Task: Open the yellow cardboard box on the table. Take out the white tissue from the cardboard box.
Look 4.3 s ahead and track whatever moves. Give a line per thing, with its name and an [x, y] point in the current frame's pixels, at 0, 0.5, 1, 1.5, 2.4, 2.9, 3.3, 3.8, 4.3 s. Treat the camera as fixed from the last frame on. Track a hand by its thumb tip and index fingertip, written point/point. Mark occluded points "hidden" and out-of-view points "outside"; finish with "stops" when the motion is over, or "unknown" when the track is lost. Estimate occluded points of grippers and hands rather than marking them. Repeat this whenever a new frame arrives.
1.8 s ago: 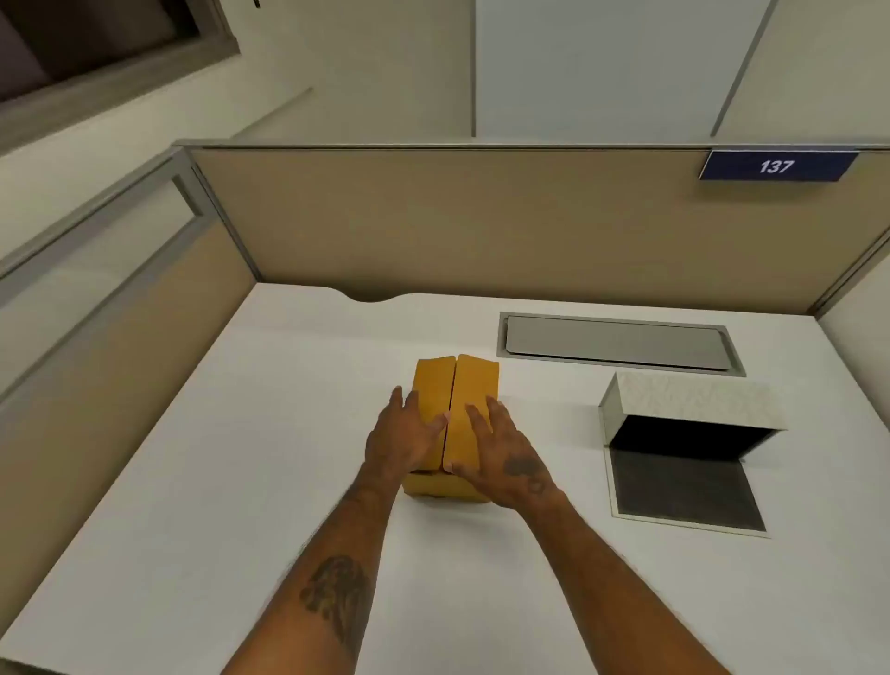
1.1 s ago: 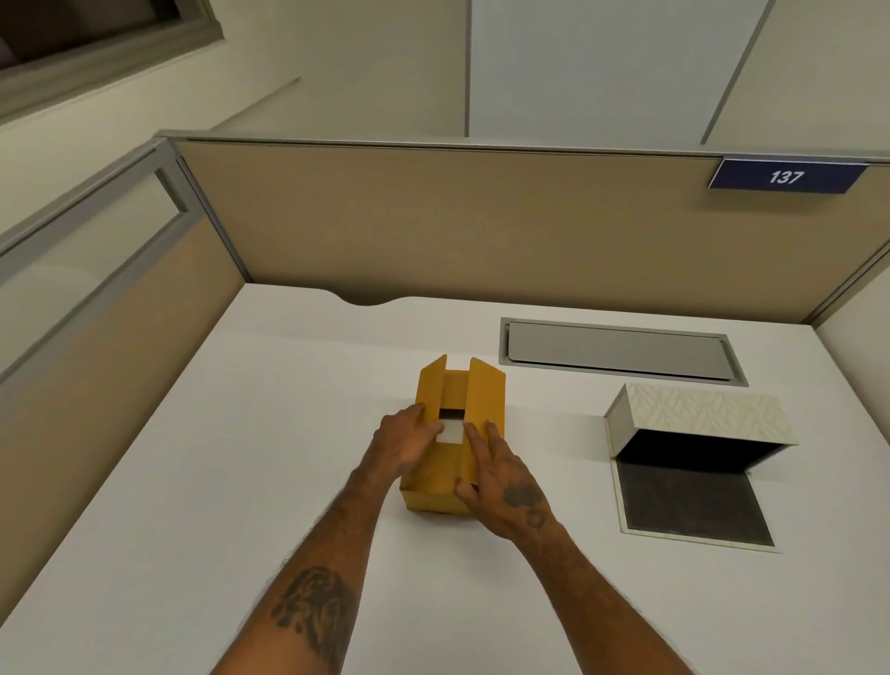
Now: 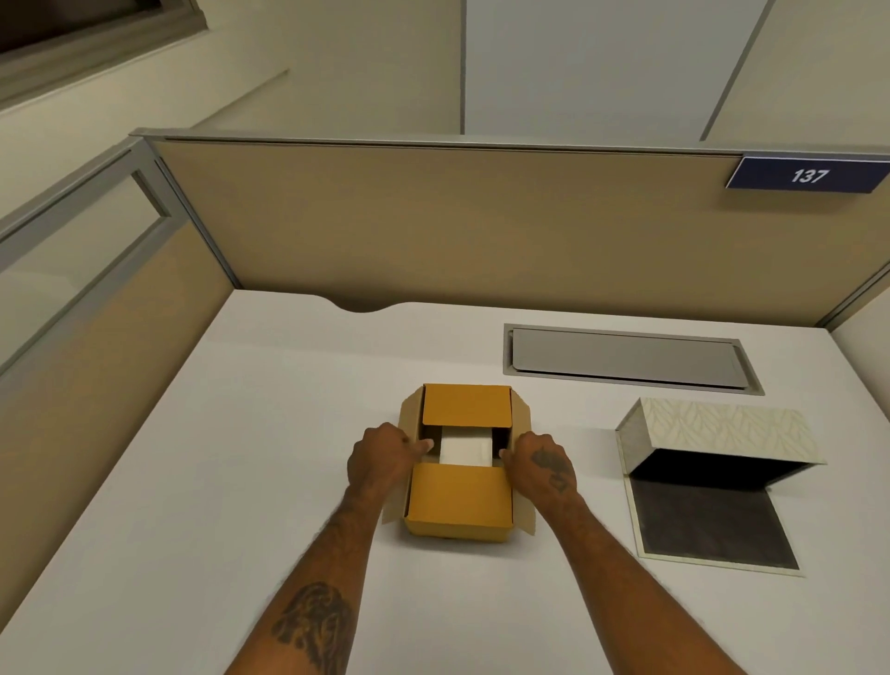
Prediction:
left hand: [430, 438]/[407, 460] [413, 439]/[407, 462] [428, 445]/[396, 424] [432, 454]/[423, 425] [431, 534]/[430, 517] [444, 537]/[429, 485] [427, 444]/[406, 404] stops
right hand: [505, 447]/[520, 456] [514, 452]/[515, 462] [491, 433]/[500, 387] [500, 382]/[487, 358] [496, 398]/[494, 387] [494, 400]/[487, 385] [465, 410]/[483, 378] [458, 453]/[487, 452] [451, 456]/[471, 459]

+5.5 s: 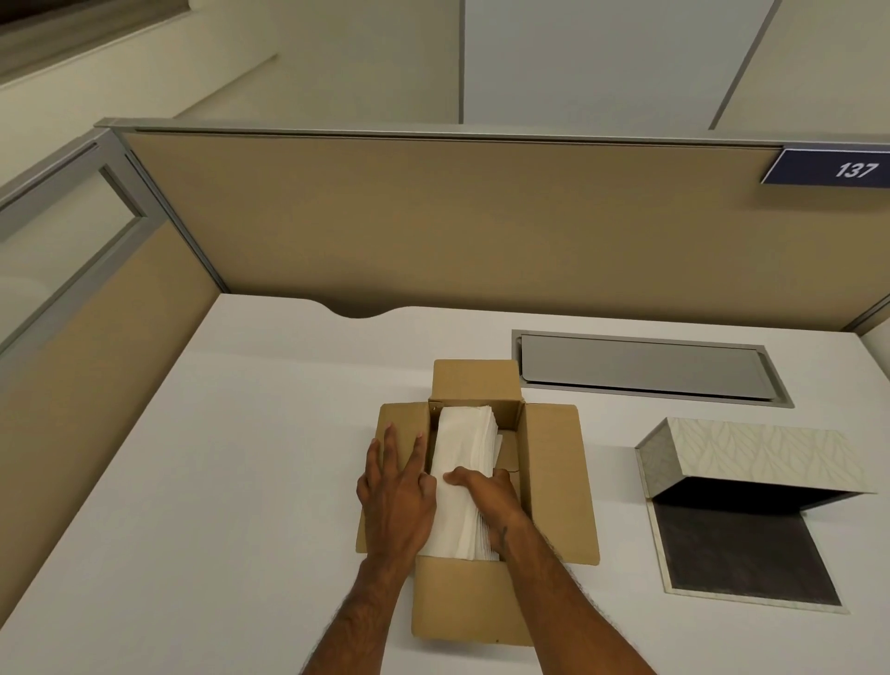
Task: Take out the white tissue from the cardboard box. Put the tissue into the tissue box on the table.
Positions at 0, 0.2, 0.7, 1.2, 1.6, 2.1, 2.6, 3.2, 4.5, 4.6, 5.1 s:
stack of white tissues: [462, 483] [465, 485] [480, 473] [600, 446] outside outside outside outside outside stops
left hand: [425, 472]/[415, 429] [427, 470]/[416, 430] [424, 459]/[411, 430] [423, 427]/[484, 426] [666, 471]/[615, 439] [802, 560]/[709, 523] [797, 544]/[742, 528] [756, 564]/[725, 568] [704, 512]/[665, 518] [674, 473]/[639, 481] [689, 461]/[660, 451]
right hand: [444, 475]/[479, 472] [445, 477]/[479, 472] [459, 453]/[493, 429] [540, 393]/[574, 385] [673, 403]/[736, 407] outside outside outside/[865, 556] [874, 514]/[854, 506] outside/[885, 478] [866, 483]/[859, 468]

